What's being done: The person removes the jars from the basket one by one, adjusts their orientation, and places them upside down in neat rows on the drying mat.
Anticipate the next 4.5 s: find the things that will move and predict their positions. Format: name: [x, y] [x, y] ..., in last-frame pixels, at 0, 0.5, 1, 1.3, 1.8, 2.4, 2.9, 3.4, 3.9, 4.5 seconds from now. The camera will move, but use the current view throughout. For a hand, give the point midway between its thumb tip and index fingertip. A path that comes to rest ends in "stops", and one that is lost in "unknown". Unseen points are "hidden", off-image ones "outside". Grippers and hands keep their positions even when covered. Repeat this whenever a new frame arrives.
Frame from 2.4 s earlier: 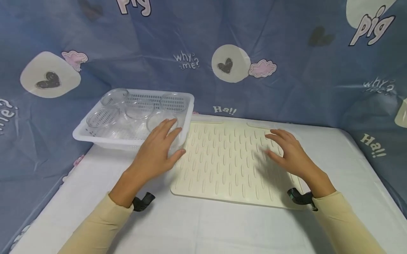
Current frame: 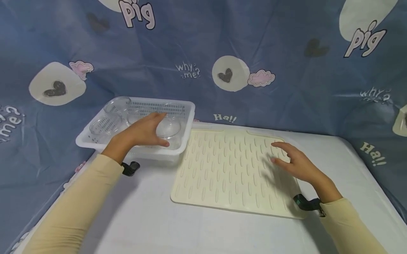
clear plastic jar: [167, 135] [160, 131] [156, 126] [154, 120] [159, 121] [182, 132] [198, 139] [211, 142] [220, 145] [223, 151]
left hand: [163, 128] [153, 121] [148, 114] [146, 110] [154, 113] [177, 124] [193, 132] [206, 135] [216, 139] [224, 147]
right hand: [268, 151] [271, 150] [273, 152] [273, 151] [270, 150] [263, 148] [259, 149] [256, 149] [257, 147] [250, 146]

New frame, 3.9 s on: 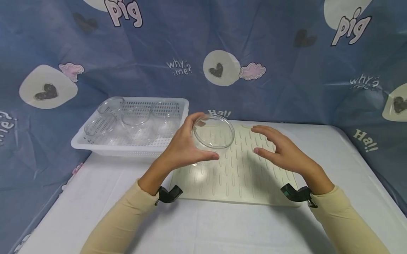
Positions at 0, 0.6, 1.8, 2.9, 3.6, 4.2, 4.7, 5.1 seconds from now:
clear plastic jar: [211, 140] [215, 145] [224, 147] [221, 150] [221, 150] [218, 150] [214, 149] [215, 148]
left hand: [207, 134] [216, 142] [229, 147] [209, 153] [203, 156] [201, 154] [197, 152] [197, 148]
right hand: [249, 140] [242, 139] [227, 141] [229, 144] stops

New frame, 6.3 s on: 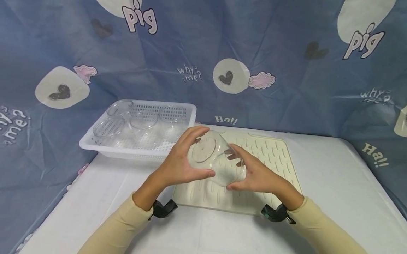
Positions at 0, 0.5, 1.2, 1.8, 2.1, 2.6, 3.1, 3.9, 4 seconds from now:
clear plastic jar: [217, 157] [217, 154] [218, 149] [219, 149] [218, 148] [218, 147] [219, 150] [222, 149] [223, 150]
left hand: [208, 151] [206, 146] [209, 139] [211, 141] [210, 138] [212, 138] [214, 140] [216, 138] [217, 138]
right hand: [222, 165] [222, 162] [221, 160] [224, 161] [234, 155] [263, 144] [283, 148] [285, 172] [284, 173]

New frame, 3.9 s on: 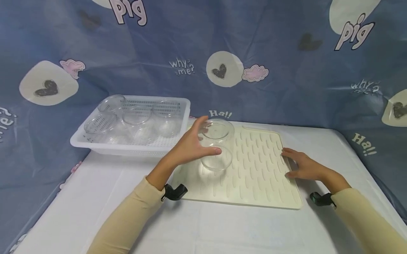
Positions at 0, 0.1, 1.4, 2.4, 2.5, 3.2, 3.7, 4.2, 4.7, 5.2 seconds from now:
clear plastic jar: [217, 144] [218, 144] [254, 136] [265, 134] [265, 135] [270, 134] stops
left hand: [211, 133] [211, 133] [249, 125] [258, 126] [259, 127] [264, 126] [262, 127] [254, 130] [226, 118] [164, 98]

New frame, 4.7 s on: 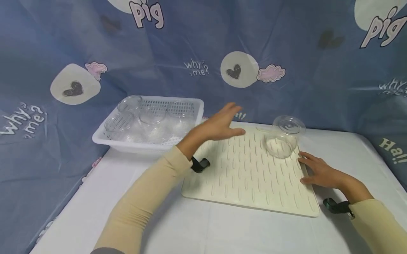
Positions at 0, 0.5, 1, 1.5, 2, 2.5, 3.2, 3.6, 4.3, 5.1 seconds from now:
clear plastic jar: [182, 120] [182, 120] [182, 120] [182, 120] [181, 117] [181, 114] [174, 95] [172, 97] [185, 120] [211, 153]
left hand: [239, 119] [178, 98] [171, 100] [177, 106] unknown

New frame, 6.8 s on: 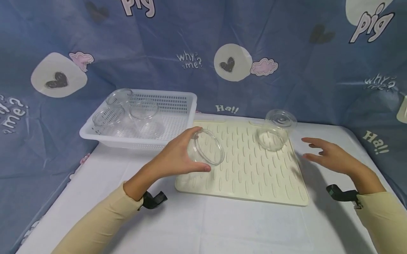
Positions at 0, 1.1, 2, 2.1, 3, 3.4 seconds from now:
clear plastic jar: [200, 152] [211, 156] [214, 157] [214, 157] [218, 154] [223, 153]
left hand: [202, 147] [215, 155] [219, 156] [219, 156] [207, 157] [204, 158]
right hand: [298, 147] [219, 148] [215, 152] [216, 151] [228, 149] [235, 147]

